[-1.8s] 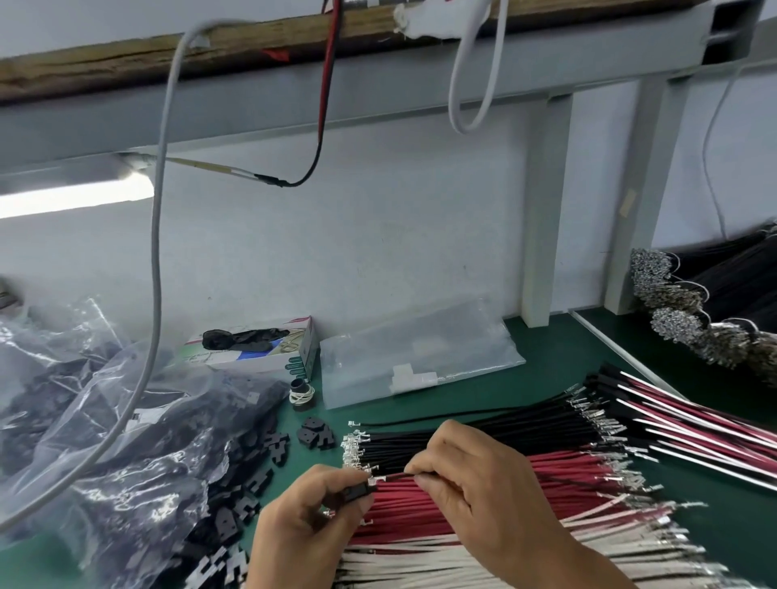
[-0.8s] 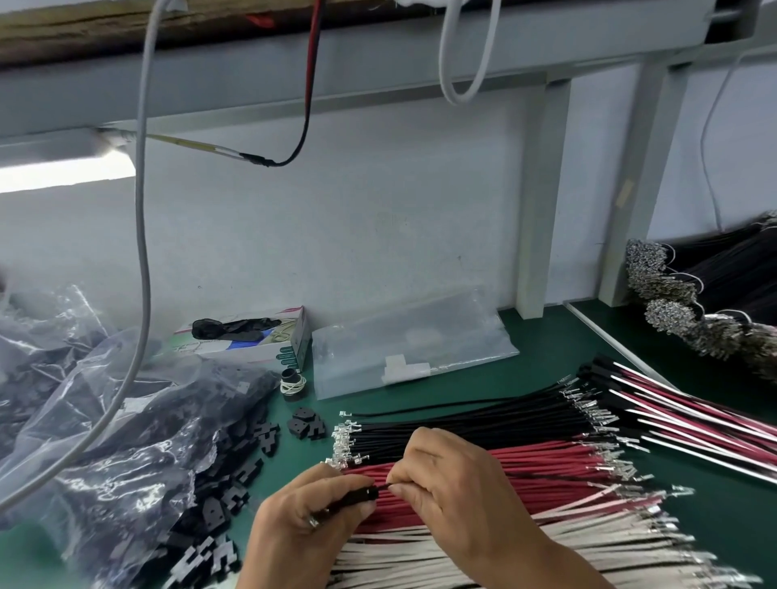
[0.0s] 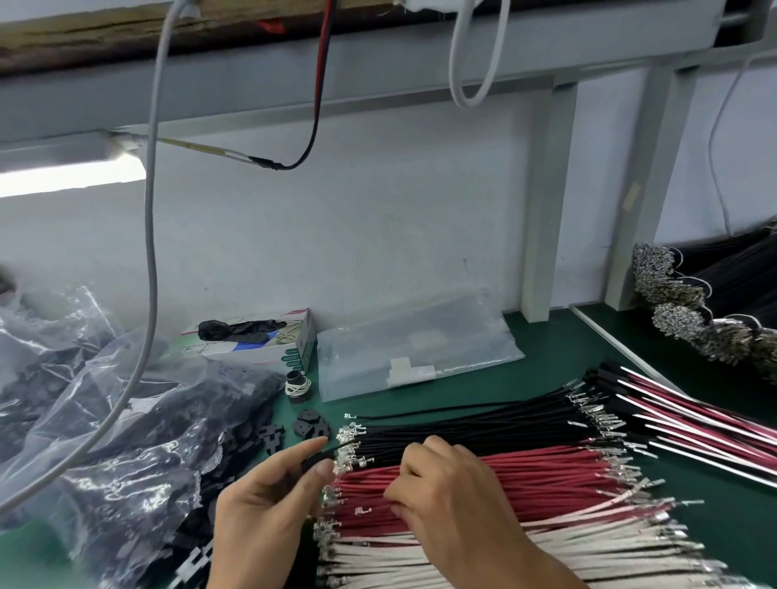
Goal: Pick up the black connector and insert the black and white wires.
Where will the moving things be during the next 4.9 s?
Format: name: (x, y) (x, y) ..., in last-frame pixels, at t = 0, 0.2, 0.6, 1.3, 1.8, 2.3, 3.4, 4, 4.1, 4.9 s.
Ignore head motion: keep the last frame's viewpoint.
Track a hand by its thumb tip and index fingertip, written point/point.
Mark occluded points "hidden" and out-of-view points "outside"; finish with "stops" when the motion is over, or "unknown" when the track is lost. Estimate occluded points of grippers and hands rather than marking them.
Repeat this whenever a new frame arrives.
black connector: (295, 469) (308, 462) (338, 468) (344, 483) (361, 485) (353, 488) (331, 476) stops
red wire: (507, 498) (517, 489) (514, 484) (513, 494) (515, 495) (523, 494) (489, 474) (497, 470) stops
white wire: hidden hidden hidden hidden hidden hidden (492, 534) (533, 499) stops
left hand: (335, 479)/(332, 447) (328, 475)/(329, 446) (328, 475)/(339, 459) (336, 492)/(348, 480) (361, 502)/(366, 468) (364, 507)/(361, 492) (340, 491)/(341, 469) (337, 493)/(341, 469) (337, 495)/(342, 469) (345, 499)/(340, 469)
right hand: (395, 531)/(397, 520) (407, 491)/(402, 495) (395, 466)/(385, 458) (392, 483)/(372, 474) (388, 489)/(374, 482) (394, 480)/(400, 485) (390, 517)/(387, 523) (394, 477)/(395, 480) stops

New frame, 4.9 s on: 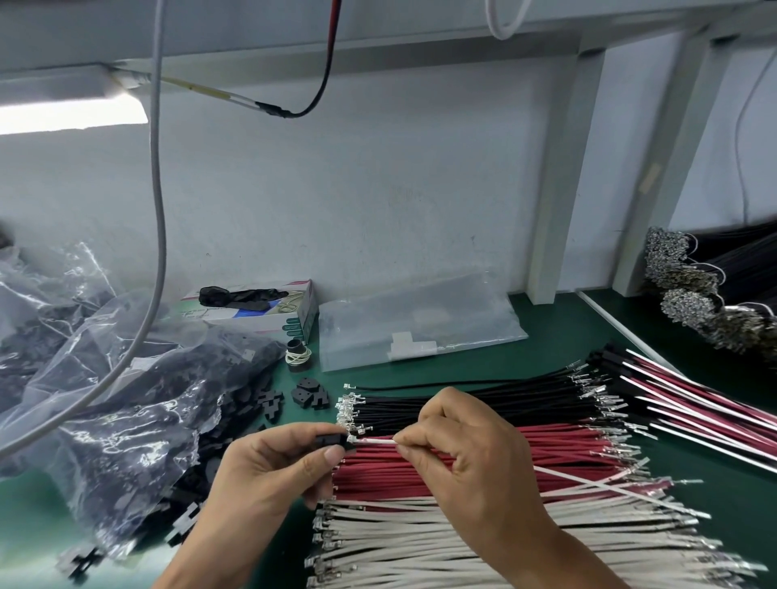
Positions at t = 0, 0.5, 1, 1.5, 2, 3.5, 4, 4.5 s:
black connector: (331, 441) (332, 451) (335, 457) (339, 462) (339, 451) hidden hidden hidden
red wire: (498, 443) (498, 447) (505, 457) (504, 462) (507, 452) hidden hidden hidden
white wire: (534, 468) (532, 451) (525, 474) (517, 481) (518, 468) hidden hidden hidden
black connector: hidden hidden hidden hidden hidden (273, 445) (275, 445) (329, 429)
black wire: (461, 381) (461, 381) (461, 381) (461, 381) (461, 381) (469, 385) (479, 345) (536, 429)
left hand: (343, 462)/(339, 435) (343, 470)/(345, 442) (345, 480)/(349, 453) (356, 473)/(352, 451) (356, 467)/(351, 445) (278, 483)/(279, 464) (278, 472)/(285, 454) (342, 449)/(340, 418)
right hand: (396, 445)/(400, 446) (397, 447)/(400, 450) (391, 458)/(392, 457) (377, 459)/(384, 464) (380, 439)/(389, 447) (400, 379)/(395, 373) (432, 339)/(402, 332) (418, 410)/(421, 412)

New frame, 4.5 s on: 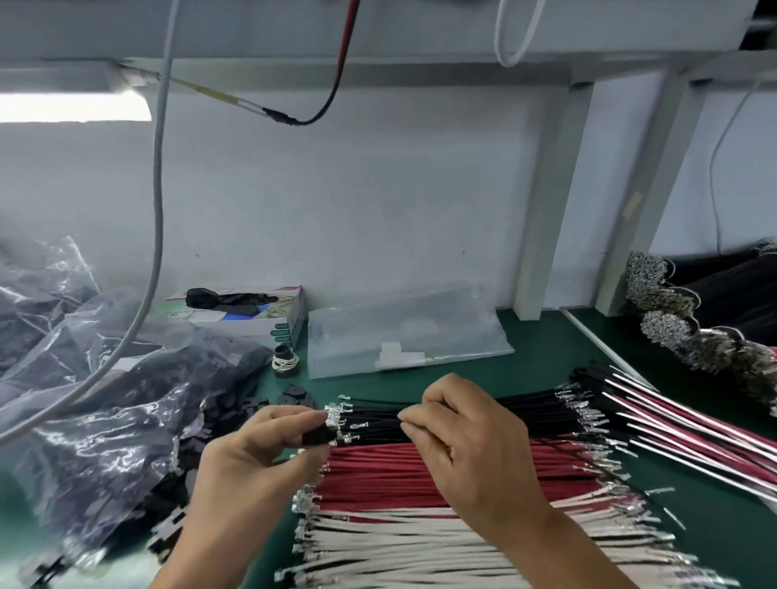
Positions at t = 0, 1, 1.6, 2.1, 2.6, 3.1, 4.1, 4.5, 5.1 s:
black connector: (316, 436) (333, 449) (338, 454) (342, 464) (339, 466) (335, 466) (314, 431) stops
black wire: (522, 441) (534, 441) (531, 441) (515, 463) (512, 459) (507, 461) (506, 454) (506, 443) (510, 437)
left hand: (328, 457)/(328, 425) (341, 463)/(346, 438) (343, 471)/(349, 445) (354, 478)/(365, 461) (350, 481)/(365, 462) (344, 477)/(358, 462) (322, 447)/(326, 418) (324, 441)/(326, 419) (319, 439)/(318, 416)
right hand: (407, 419)/(410, 422) (403, 431)/(404, 430) (400, 434)/(398, 429) (384, 451)/(381, 453) (375, 450)/(383, 457) (371, 447)/(376, 452) (386, 432)/(378, 438) (385, 467)/(376, 474) (369, 485)/(372, 480)

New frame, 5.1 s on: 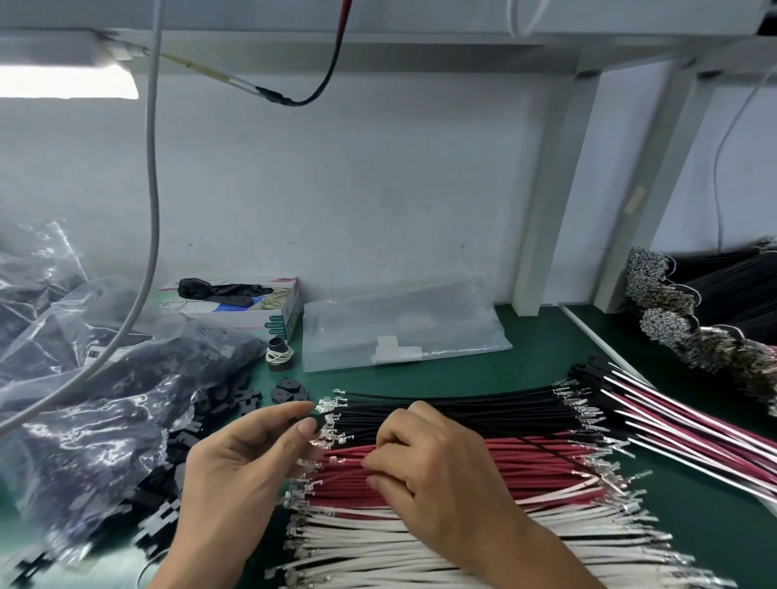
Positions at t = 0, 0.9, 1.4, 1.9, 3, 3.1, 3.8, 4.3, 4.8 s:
black connector: (311, 423) (320, 433) (320, 448) (327, 449) (319, 438) (318, 438) (318, 437) (320, 439) (323, 448)
black wire: (507, 434) (510, 462) hidden hidden (484, 508) (484, 510) hidden hidden hidden
red wire: (480, 466) (507, 459) (507, 465) (508, 457) (470, 445) (470, 445) (469, 443) (471, 445) (475, 451)
white wire: hidden hidden hidden hidden hidden hidden (473, 562) (539, 481) (525, 461)
left hand: (312, 434)/(311, 410) (308, 437)/(322, 429) (312, 443)/(329, 443) (336, 472)/(336, 440) (330, 452)/(328, 433) (329, 451)/(329, 433) (328, 452)/(329, 433) (328, 456)/(330, 434) (335, 467)/(333, 442)
right hand: (363, 481)/(367, 476) (381, 428)/(377, 426) (388, 434)/(381, 430) (375, 437)/(378, 443) (330, 580)/(319, 577) (333, 574)/(323, 576) (357, 516)/(358, 527) (386, 442)/(398, 452) (382, 451)/(395, 456)

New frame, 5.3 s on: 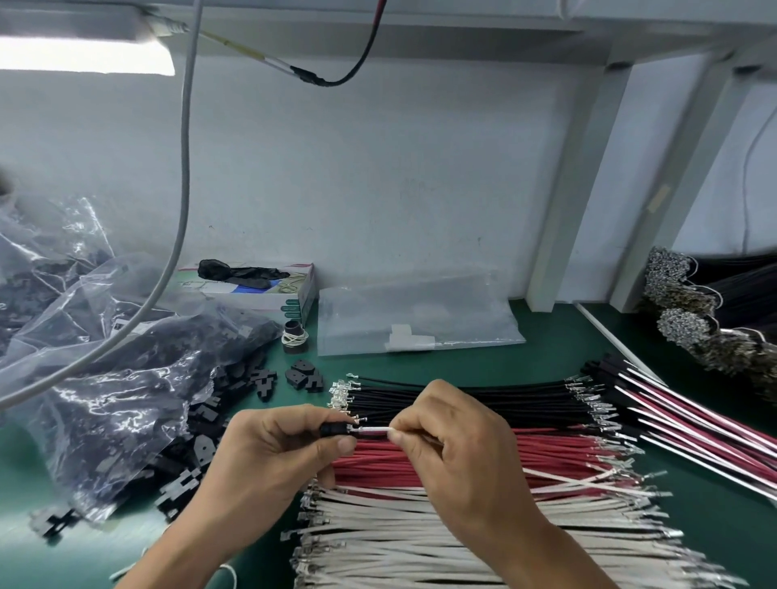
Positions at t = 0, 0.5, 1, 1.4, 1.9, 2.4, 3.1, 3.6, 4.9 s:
black connector: (335, 430) (334, 438) (337, 439) (339, 447) (315, 295) (597, 357) hidden hidden hidden
black wire: hidden hidden hidden hidden (470, 380) (748, 393) hidden hidden hidden
red wire: (492, 437) (491, 440) (496, 445) (496, 450) (463, 375) (749, 390) hidden hidden hidden
white wire: (522, 469) (522, 468) (516, 474) (515, 478) (463, 376) (741, 386) hidden hidden hidden
black connector: hidden hidden hidden hidden hidden hidden (271, 409) (285, 408) (341, 433)
black wire: hidden hidden hidden hidden hidden (457, 386) (461, 386) (482, 365) (520, 436)
left hand: (347, 449)/(353, 428) (349, 455)/(355, 439) (355, 457)/(355, 439) (362, 461)/(358, 441) (266, 389)/(266, 364) (296, 441)/(278, 427) (273, 434)/(287, 401) (293, 430)/(301, 397) (357, 456)/(354, 424)
right hand: (388, 429)/(397, 439) (387, 429)/(394, 438) (375, 440)/(380, 444) (375, 435)/(386, 447) (437, 360)/(432, 349) (722, 394)/(699, 380) (403, 380)/(398, 368) (402, 355)/(396, 356) (405, 416)/(402, 420)

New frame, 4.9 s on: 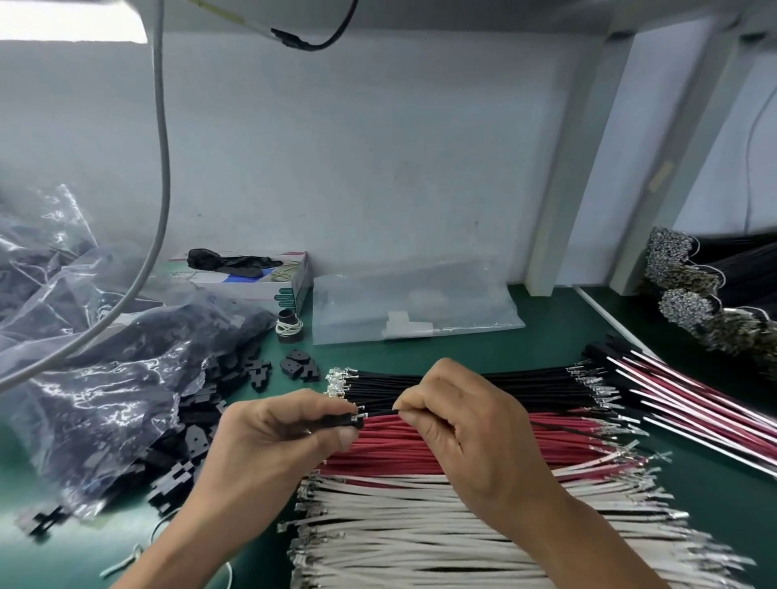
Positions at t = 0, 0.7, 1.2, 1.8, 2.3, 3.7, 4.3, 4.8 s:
black connector: (336, 421) (343, 429) (320, 401) (302, 380) (332, 398) (346, 420) (342, 426) (332, 409)
black wire: (522, 420) (517, 432) (493, 405) (494, 395) (499, 457) (508, 482) (507, 480) (505, 494)
red wire: hidden hidden hidden (513, 427) (523, 433) (520, 446) (518, 445) (490, 426)
left hand: (353, 444)/(350, 412) (358, 449)/(359, 421) (337, 416)/(335, 392) (309, 398)/(309, 366) (326, 404)/(331, 389) (340, 412)/(345, 413) (351, 443)/(353, 419) (342, 424)/(340, 407)
right hand: (402, 402)/(400, 407) (387, 412)/(390, 419) (398, 401)/(402, 401) (411, 401)/(387, 393) (398, 401)/(395, 411) (387, 420)/(388, 435) (380, 425)/(389, 441) (349, 542)/(358, 512)

